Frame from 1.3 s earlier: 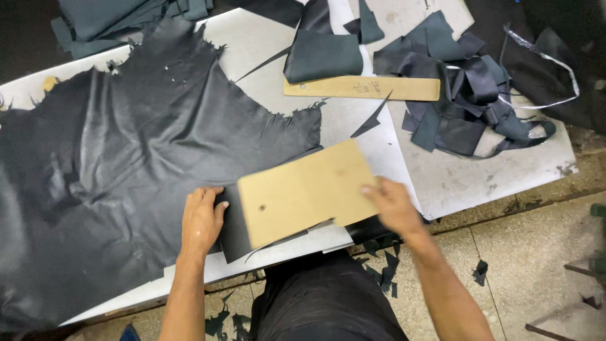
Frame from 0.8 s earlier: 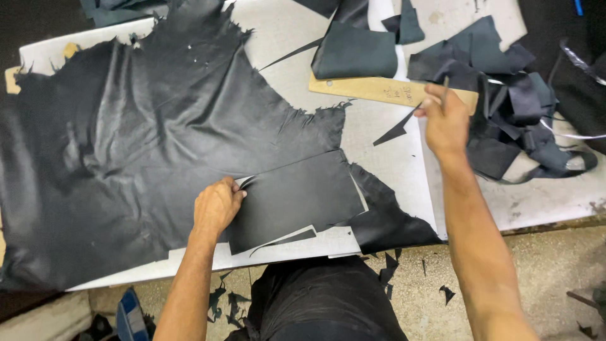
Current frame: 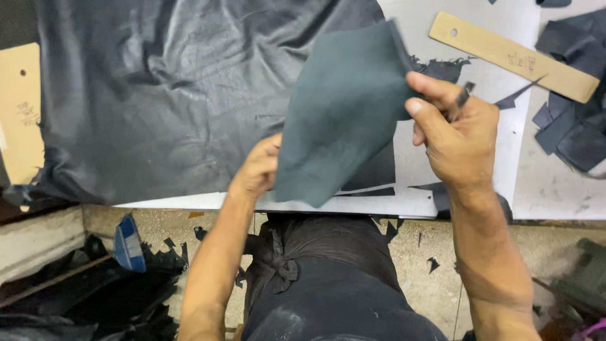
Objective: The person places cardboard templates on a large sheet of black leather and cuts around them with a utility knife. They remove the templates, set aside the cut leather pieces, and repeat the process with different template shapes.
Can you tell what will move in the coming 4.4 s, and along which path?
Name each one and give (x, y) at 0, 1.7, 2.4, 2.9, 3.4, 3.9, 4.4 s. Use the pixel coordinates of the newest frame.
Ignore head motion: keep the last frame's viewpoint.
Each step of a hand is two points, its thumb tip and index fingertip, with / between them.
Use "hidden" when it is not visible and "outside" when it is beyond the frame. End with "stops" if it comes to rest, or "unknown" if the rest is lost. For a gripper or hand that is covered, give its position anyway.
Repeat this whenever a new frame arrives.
ragged black leather offcut: (440, 197) (440, 197) (453, 202) (520, 209) (385, 123) (384, 126) (397, 143)
utility knife: (461, 99) hidden (482, 231) (485, 194) (488, 151) (492, 89) (525, 192)
left hand: (289, 159)/(310, 134) outside (451, 164)/(458, 153) (449, 195)/(447, 189) (281, 172)/(270, 167) (289, 166)/(275, 164) (289, 156)/(280, 153)
right hand: (411, 109)/(413, 82) (477, 39)/(480, 28) (464, 221)/(488, 216) outside (470, 150)/(481, 134) (479, 93)/(493, 92) (499, 200)/(506, 200)

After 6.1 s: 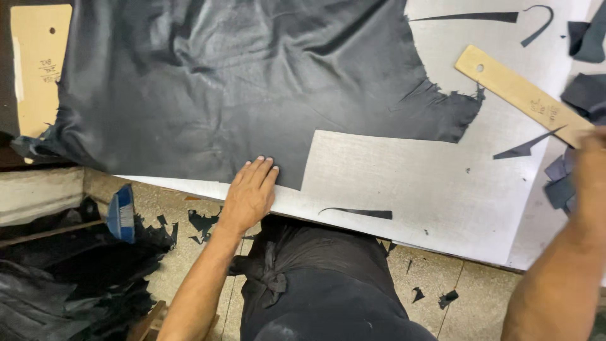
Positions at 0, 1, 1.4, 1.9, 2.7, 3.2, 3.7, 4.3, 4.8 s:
large black leather sheet: (246, 81) (243, 86) (283, 114) (293, 115) (312, 122) (284, 113) stops
curved cardboard template: (40, 68) (40, 68) (40, 68) (40, 68) (40, 68) (62, 65) (73, 123) (352, 140) (365, 160)
utility knife: hidden hidden (511, 250) (466, 237) (403, 219) (408, 240) (352, 266) (398, 246) (396, 238)
left hand: (270, 187)/(275, 167) (306, 214)/(308, 206) (338, 211)/(343, 176) (437, 229)/(451, 184) (223, 116)/(196, 83) (72, 113)/(21, 111) (67, 120)/(61, 104) (337, 200)/(336, 186) (344, 200)/(347, 187)

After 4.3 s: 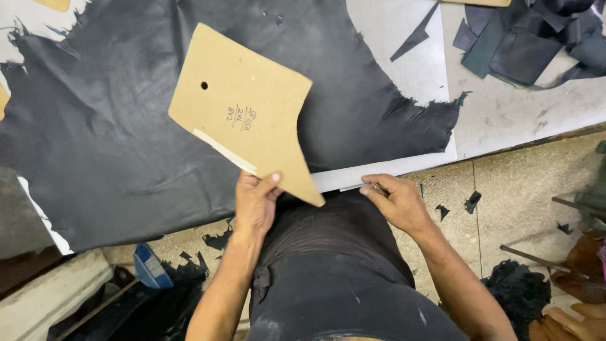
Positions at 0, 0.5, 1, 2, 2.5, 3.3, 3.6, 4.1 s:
curved cardboard template: (244, 112) (269, 126) (288, 160) (315, 100) (315, 98) (316, 92) stops
utility knife: (360, 187) (356, 180) (349, 116) outside (434, 57) (373, 144) stops
left hand: (278, 174)/(272, 161) (286, 170)/(283, 156) (274, 151)/(276, 127) (349, 129)/(317, 75) (352, 128)/(323, 70) (300, 159)/(285, 129) stops
right hand: (363, 192)/(363, 176) (355, 190)/(350, 175) (360, 172)/(358, 132) outside (416, 68)/(421, 48) (370, 142)/(368, 129) stops

